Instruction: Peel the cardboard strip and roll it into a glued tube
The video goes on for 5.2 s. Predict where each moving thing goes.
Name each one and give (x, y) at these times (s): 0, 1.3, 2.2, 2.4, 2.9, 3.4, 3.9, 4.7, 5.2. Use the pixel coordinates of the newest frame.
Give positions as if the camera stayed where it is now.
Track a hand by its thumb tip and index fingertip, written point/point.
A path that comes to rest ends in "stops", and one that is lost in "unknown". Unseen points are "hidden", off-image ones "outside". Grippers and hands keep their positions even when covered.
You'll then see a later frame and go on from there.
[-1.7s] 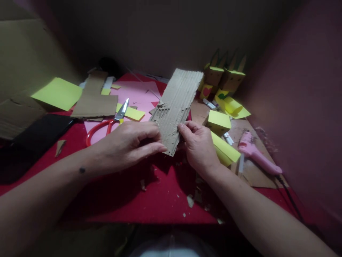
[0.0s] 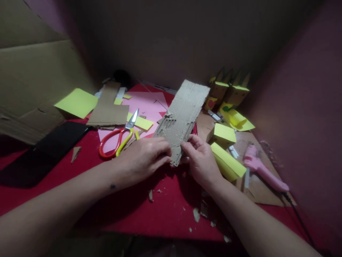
corrugated cardboard strip: (181, 119) (177, 138) (172, 150) (171, 152) (168, 154) (170, 155) (170, 153) (167, 156) (168, 156)
right hand: (179, 142)/(180, 142) (179, 141)/(177, 137) (172, 148)/(169, 141) (170, 151)/(166, 143) (169, 153)/(166, 145) (171, 150)/(167, 144) (171, 149)/(167, 144) (167, 154)/(163, 151) (170, 151)/(165, 145)

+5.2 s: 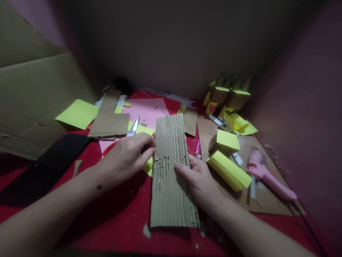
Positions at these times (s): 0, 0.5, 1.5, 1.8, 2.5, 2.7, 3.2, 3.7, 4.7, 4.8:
left hand: (154, 147)/(153, 151) (158, 162)/(157, 170) (161, 164)/(159, 165) (161, 162)/(160, 164) (160, 153)/(159, 156) (163, 159)/(162, 160) (159, 156)/(156, 163) (161, 160)/(160, 161) (148, 140)/(144, 145) (150, 142)/(145, 148)
right hand: (173, 164)/(169, 157) (171, 169)/(167, 167) (173, 163)/(170, 155) (173, 164)/(169, 157) (175, 163)/(170, 155) (174, 164)/(169, 155) (170, 170)/(165, 163) (175, 164)/(170, 156) stops

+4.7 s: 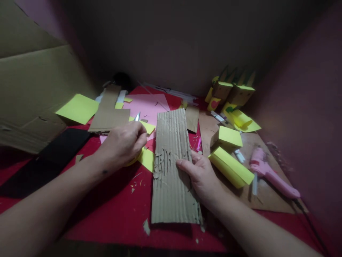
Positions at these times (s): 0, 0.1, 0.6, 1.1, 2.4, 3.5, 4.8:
left hand: (148, 135)/(145, 141) (151, 137)/(145, 144) (152, 148)/(150, 153) (163, 154)/(161, 158) (160, 152)/(159, 158) (160, 149)/(157, 154) (163, 164)/(159, 170)
right hand: (176, 161)/(171, 151) (178, 159)/(173, 151) (179, 156)/(175, 147) (178, 157)/(173, 148) (176, 159)/(171, 150) (177, 159)/(171, 148) (179, 155)/(178, 149)

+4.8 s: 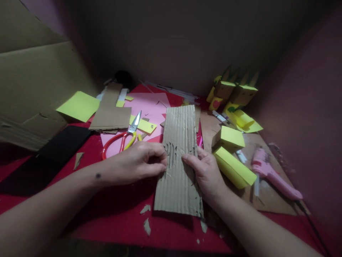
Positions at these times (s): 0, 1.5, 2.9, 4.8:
corrugated cardboard strip: (179, 158) (171, 165) (172, 165) (173, 136)
left hand: (164, 163)/(161, 169) (164, 153)/(161, 158) (162, 153)/(162, 153) (167, 147)/(169, 161)
right hand: (181, 154)/(180, 148) (172, 166)/(166, 159) (173, 164)/(167, 155) (176, 159)/(177, 142)

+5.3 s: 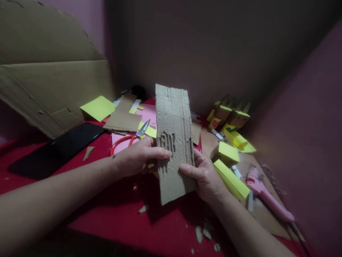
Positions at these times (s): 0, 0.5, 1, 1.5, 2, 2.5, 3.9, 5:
corrugated cardboard strip: (175, 143) (165, 135) (164, 140) (163, 141) (161, 141) stops
left hand: (172, 156)/(175, 152) (170, 149)/(170, 157) (171, 159)/(174, 166) (170, 162)/(174, 164) (169, 162)/(173, 162) (170, 162)/(174, 162) (169, 162)/(173, 164) (168, 162)/(169, 164)
right hand: (181, 168)/(178, 149) (178, 150)/(180, 146) (177, 150)/(174, 157) (175, 154)/(174, 154) (174, 154)/(173, 154) (175, 154)/(173, 153) (174, 156)/(173, 156) (179, 154)/(174, 160)

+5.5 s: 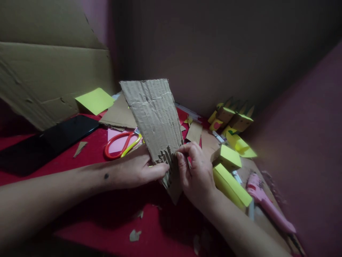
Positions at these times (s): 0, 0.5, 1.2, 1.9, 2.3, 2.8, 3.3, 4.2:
corrugated cardboard strip: (161, 138) (163, 139) (164, 141) (165, 143) (165, 143) (165, 142) (168, 143) (165, 141)
left hand: (168, 165)/(171, 167) (167, 164)/(175, 167) (167, 164)/(176, 169) (167, 168)/(178, 171) (167, 166)/(173, 169) (168, 168)/(175, 173) (167, 168)/(178, 169) (167, 162)/(178, 161)
right hand: (180, 155)/(176, 158) (185, 151)/(183, 157) (181, 157)/(173, 154) (179, 158)/(173, 160) (178, 156)/(173, 155) (178, 155)/(174, 161) (199, 140)/(196, 146) (177, 154)/(174, 160)

